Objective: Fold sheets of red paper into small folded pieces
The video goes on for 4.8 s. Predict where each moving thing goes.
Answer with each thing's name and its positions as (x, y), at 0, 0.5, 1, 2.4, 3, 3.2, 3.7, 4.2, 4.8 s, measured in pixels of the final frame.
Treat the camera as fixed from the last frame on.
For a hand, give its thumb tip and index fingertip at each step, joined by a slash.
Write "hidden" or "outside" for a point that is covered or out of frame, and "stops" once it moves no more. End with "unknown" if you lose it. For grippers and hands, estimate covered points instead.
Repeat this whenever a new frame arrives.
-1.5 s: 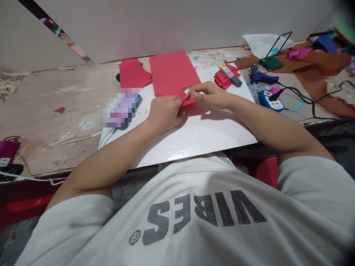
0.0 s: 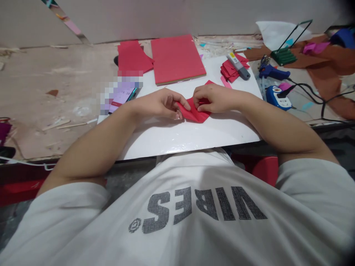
creased red paper sheet: (197, 108) (195, 105) (181, 105) (177, 99) stops
left hand: (183, 121)/(188, 113) (187, 114)/(186, 114) (184, 114)/(179, 114) (183, 114)/(178, 114) (184, 113)/(181, 112) (181, 113)/(181, 112) (180, 114)/(178, 112) (186, 113)/(181, 110) (183, 111)/(182, 108)
right hand: (196, 111)/(198, 111) (193, 118)/(197, 111) (195, 117)/(200, 112) (190, 113)/(196, 113) (188, 111)/(194, 109) (189, 111)/(195, 109) (189, 110)/(192, 107) stops

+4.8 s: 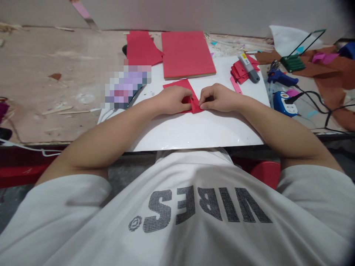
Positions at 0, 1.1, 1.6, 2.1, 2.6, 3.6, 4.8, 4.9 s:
left hand: (189, 108)/(188, 105) (187, 109)/(181, 108) (187, 113)/(182, 110) (180, 112)/(183, 112) (180, 115)/(188, 117) (187, 108)/(178, 106) (181, 98)/(180, 97) (181, 98)/(182, 96)
right hand: (198, 110)/(200, 108) (197, 108)/(198, 109) (198, 109)/(200, 108) (197, 108)/(199, 109) (199, 108)/(199, 109) (194, 126)/(182, 102) (195, 110)/(193, 110) (196, 106)/(190, 104)

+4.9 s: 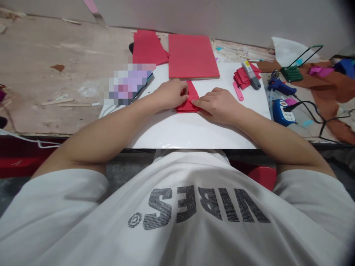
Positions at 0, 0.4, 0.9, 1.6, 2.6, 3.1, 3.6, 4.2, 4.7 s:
creased red paper sheet: (187, 99) (189, 98) (194, 90) (196, 91) (200, 88) (200, 87) (202, 87) (203, 88) (204, 94)
left hand: (184, 99)/(185, 97) (192, 91)/(195, 93) (201, 89)/(201, 88) (203, 96)/(202, 90) (199, 98)/(198, 87) (207, 92)/(200, 83) (209, 91)/(201, 80) (209, 93)/(200, 84) (204, 83)/(200, 74)
right hand: (198, 108)/(192, 106) (201, 99)/(197, 98) (203, 87)/(198, 94) (206, 86)/(201, 91) (217, 71)/(210, 80) (218, 64)/(208, 81) (212, 72)/(208, 79) (228, 55)/(225, 73) (222, 56)/(222, 70)

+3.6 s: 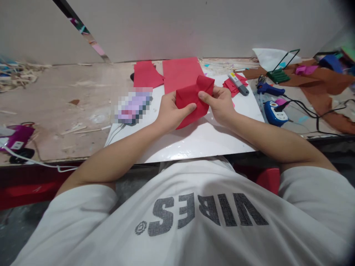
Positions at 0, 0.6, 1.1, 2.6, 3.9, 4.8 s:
creased red paper sheet: (193, 101) (195, 102) (197, 107) (198, 99) (202, 106) (202, 107)
left hand: (199, 104)/(192, 95) (199, 106)/(192, 99) (193, 99)/(190, 90) (189, 105)/(188, 104) (192, 124)/(196, 120) (199, 136)/(200, 121)
right hand: (197, 89)/(198, 94) (210, 73)/(212, 86) (205, 74)/(210, 84) (197, 109)/(203, 100) (201, 106)/(210, 102) unknown

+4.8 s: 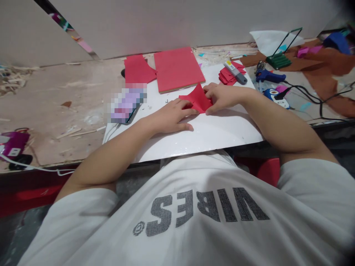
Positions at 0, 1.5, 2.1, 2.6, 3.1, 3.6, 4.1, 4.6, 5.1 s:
left hand: (196, 131)/(198, 116) (192, 128)/(198, 117) (195, 128)/(201, 116) (196, 129)/(202, 115) (196, 129)/(203, 114) (189, 114)/(191, 104) (184, 107)/(187, 103) (185, 110)/(185, 111) (185, 106)/(184, 109)

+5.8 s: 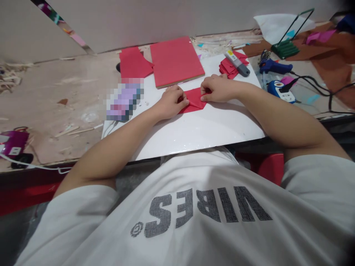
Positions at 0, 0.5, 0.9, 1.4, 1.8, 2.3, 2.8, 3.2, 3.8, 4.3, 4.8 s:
creased red paper sheet: (194, 100) (195, 99) (195, 99) (192, 98) (193, 99) (194, 100) (193, 100) (192, 99) (184, 64) (192, 78) (200, 105)
left hand: (187, 101)/(182, 102) (192, 99)/(183, 101) (190, 99)/(184, 101) (204, 136)/(206, 109) (201, 134)/(205, 109) (197, 132)/(201, 110) (192, 117)/(186, 113) (192, 111)/(184, 109) (177, 84)/(172, 94) (180, 80)/(175, 83) (187, 112)/(187, 91)
right hand: (196, 102)/(201, 97) (199, 100)/(210, 95) (202, 99)/(211, 95) (206, 96)/(208, 97) (204, 97)/(208, 96) (214, 91)/(210, 91) (198, 106)/(194, 93) (200, 97)/(204, 99) (196, 67)/(200, 27) (192, 89)/(195, 78) (201, 100)/(199, 95)

